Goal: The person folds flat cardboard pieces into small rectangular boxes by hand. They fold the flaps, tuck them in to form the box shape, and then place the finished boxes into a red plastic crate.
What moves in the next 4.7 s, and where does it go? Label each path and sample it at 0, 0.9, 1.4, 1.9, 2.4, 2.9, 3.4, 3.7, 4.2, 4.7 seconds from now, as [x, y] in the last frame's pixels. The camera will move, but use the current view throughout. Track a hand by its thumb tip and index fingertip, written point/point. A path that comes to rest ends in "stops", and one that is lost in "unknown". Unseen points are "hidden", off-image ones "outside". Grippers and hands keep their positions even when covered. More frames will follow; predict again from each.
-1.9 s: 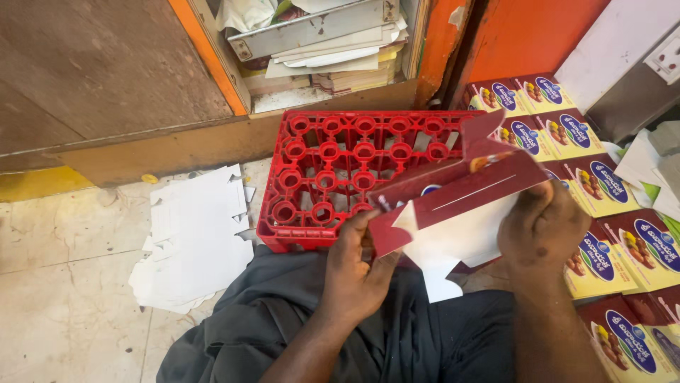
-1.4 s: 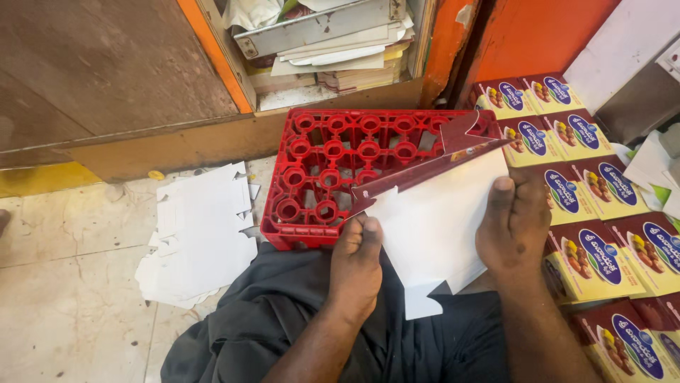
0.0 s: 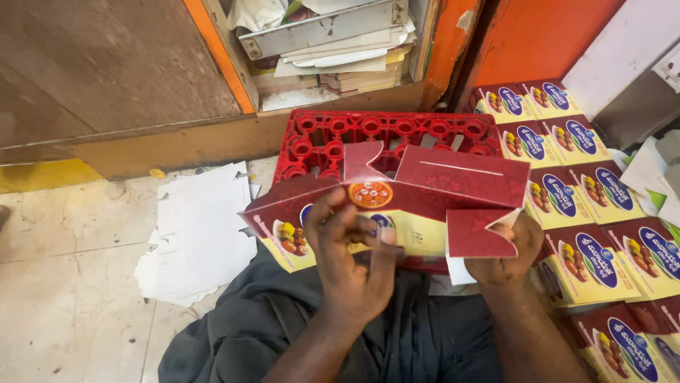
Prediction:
maroon and yellow cardboard sweet box: [398, 213] [336, 188] [346, 177] [369, 182] [355, 203] [366, 247] [364, 248] [363, 246] [368, 253] [371, 257]
left hand: [389, 229]/[349, 201] [363, 211]/[345, 179] [383, 223]/[383, 194] [391, 239]/[396, 220] [377, 259]/[365, 253] [358, 220]/[336, 190] [343, 202]/[335, 197] [330, 194]/[326, 189] [349, 214]/[355, 209] [364, 218]/[366, 206]
right hand: [477, 229]/[479, 209] [446, 213]/[448, 207] [426, 220]/[435, 216] [412, 232]/[424, 227] [424, 173]/[446, 142] [422, 199]/[430, 163] [411, 202]/[413, 187] [411, 205]/[410, 186] [410, 212]/[404, 207] [405, 217]/[400, 213]

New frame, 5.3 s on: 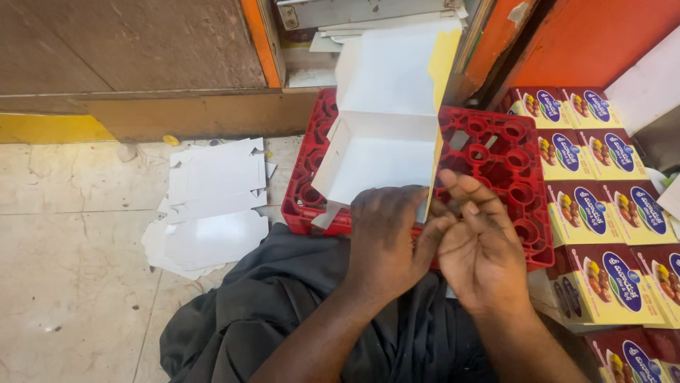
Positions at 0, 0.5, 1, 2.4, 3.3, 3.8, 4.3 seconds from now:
maroon and yellow cardboard sweet box: [388, 133] [464, 130] [483, 132] [478, 132] [463, 132] [429, 167] [382, 144]
left hand: [442, 222]/[424, 192] [420, 213]/[422, 196] [441, 233]/[421, 187] [408, 215]/[409, 197] [345, 171]/[337, 164] [393, 206]/[383, 171] [378, 187]/[359, 168]
right hand: [469, 208]/[463, 181] [478, 193]/[471, 153] [482, 182]/[484, 161] [437, 198]/[459, 167] [485, 196]/[495, 159] [486, 179]/[471, 158] [451, 202]/[468, 178]

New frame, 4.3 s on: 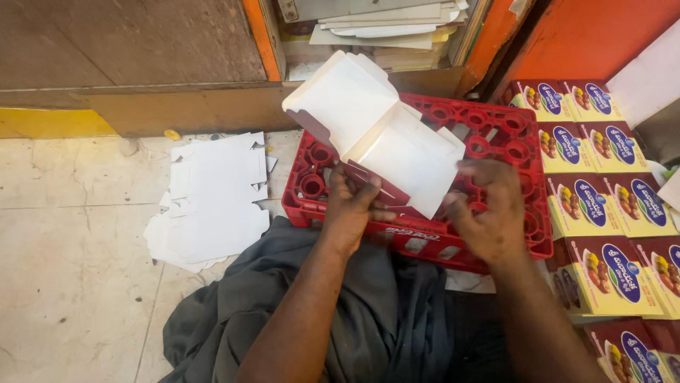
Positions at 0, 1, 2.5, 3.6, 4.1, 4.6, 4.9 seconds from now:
maroon and yellow cardboard sweet box: [380, 136] [509, 134] outside outside outside [444, 126] [428, 153]
left hand: [376, 180]/[357, 160] [489, 209]/[469, 174] outside outside outside/[612, 230] [423, 173]/[418, 137] [415, 194]/[419, 166]
right hand: [449, 193]/[466, 169] [509, 223]/[518, 218] outside [679, 340]/outside [589, 326]/[667, 310] [491, 166]/[523, 132] [472, 181]/[470, 158]

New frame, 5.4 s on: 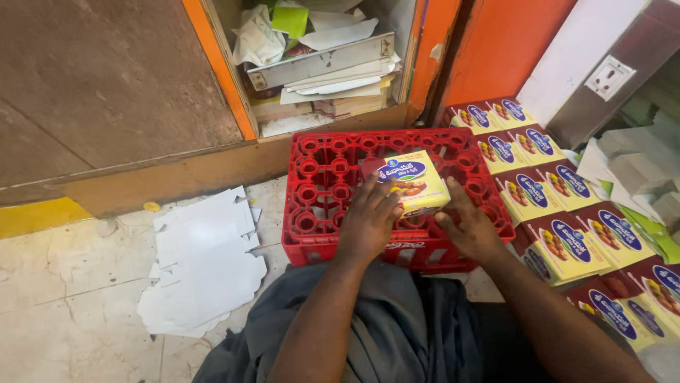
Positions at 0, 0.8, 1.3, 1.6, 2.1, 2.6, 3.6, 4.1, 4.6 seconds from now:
maroon and yellow cardboard sweet box: [409, 184] [435, 199] [443, 225] [424, 210] [418, 205] [418, 215] [425, 185] [419, 190] [418, 198]
left hand: [401, 210]/[398, 194] [406, 235]/[400, 213] [413, 249]/[412, 226] [399, 240]/[396, 218] [397, 238]/[394, 216] [398, 247]/[397, 226] [421, 215]/[405, 188] [400, 206]/[392, 187] [402, 202]/[371, 182]
right hand: [438, 216]/[450, 184] [398, 321]/[398, 307] [450, 340]/[452, 330] outside [412, 316]/[410, 295] [426, 313]/[427, 304] [454, 215]/[470, 198] [454, 213]/[458, 198] [432, 242]/[464, 190]

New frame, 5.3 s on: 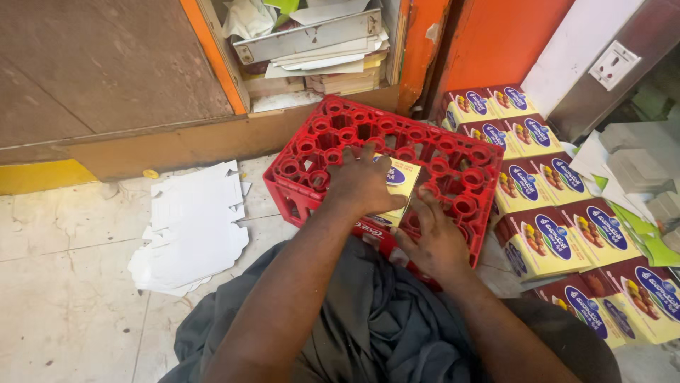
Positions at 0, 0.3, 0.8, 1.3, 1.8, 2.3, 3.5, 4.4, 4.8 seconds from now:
maroon and yellow cardboard sweet box: [391, 186] [387, 189] [390, 185] [392, 183] [376, 188] [360, 183] [373, 173] [377, 177] [379, 178]
left hand: [404, 205]/[386, 162] [409, 210]/[385, 143] [414, 204]/[398, 155] [402, 211]/[422, 160] [421, 185]/[415, 169] [396, 194]/[400, 167] [352, 194]/[346, 174] [354, 200]/[350, 187] [358, 203]/[351, 191]
right hand: [396, 233]/[415, 198] [394, 233]/[413, 196] [404, 231]/[416, 205] [406, 223]/[416, 200] [401, 228]/[410, 200] [399, 231]/[400, 207] [409, 198]/[399, 178] [409, 204]/[409, 182] [409, 202]/[408, 183]

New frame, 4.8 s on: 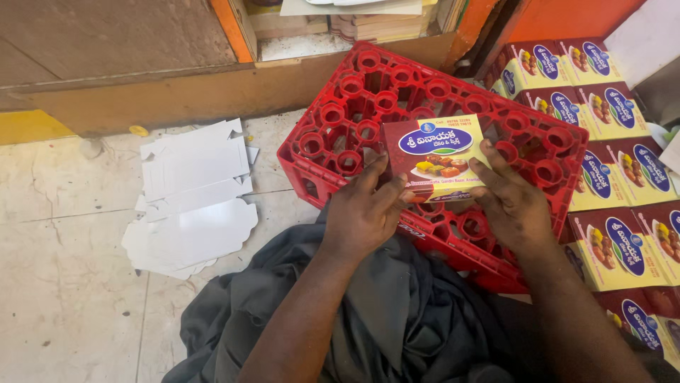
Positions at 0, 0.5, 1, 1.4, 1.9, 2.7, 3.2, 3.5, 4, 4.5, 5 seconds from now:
maroon and yellow cardboard sweet box: [437, 159] [434, 157] [434, 158] [444, 176] [451, 206] [449, 175] [447, 179] [446, 183] [445, 184] [451, 180] [443, 197]
left hand: [411, 196]/[401, 178] [408, 196]/[397, 178] [399, 190]/[392, 174] [388, 191]/[380, 158] [440, 249]/[424, 197] [433, 208]/[418, 191] [428, 214]/[414, 201] [424, 216]/[412, 202] [437, 222]/[412, 192] [457, 235]/[442, 193] [430, 255]/[418, 212]
right hand: [472, 190]/[473, 164] [463, 192]/[484, 156] [465, 192]/[480, 159] [502, 179]/[501, 153] [516, 172]/[505, 149] [451, 231]/[516, 176] [457, 233]/[498, 170] [456, 235]/[497, 172] [460, 239]/[494, 177] [455, 239]/[527, 178] [498, 226]/[499, 203]

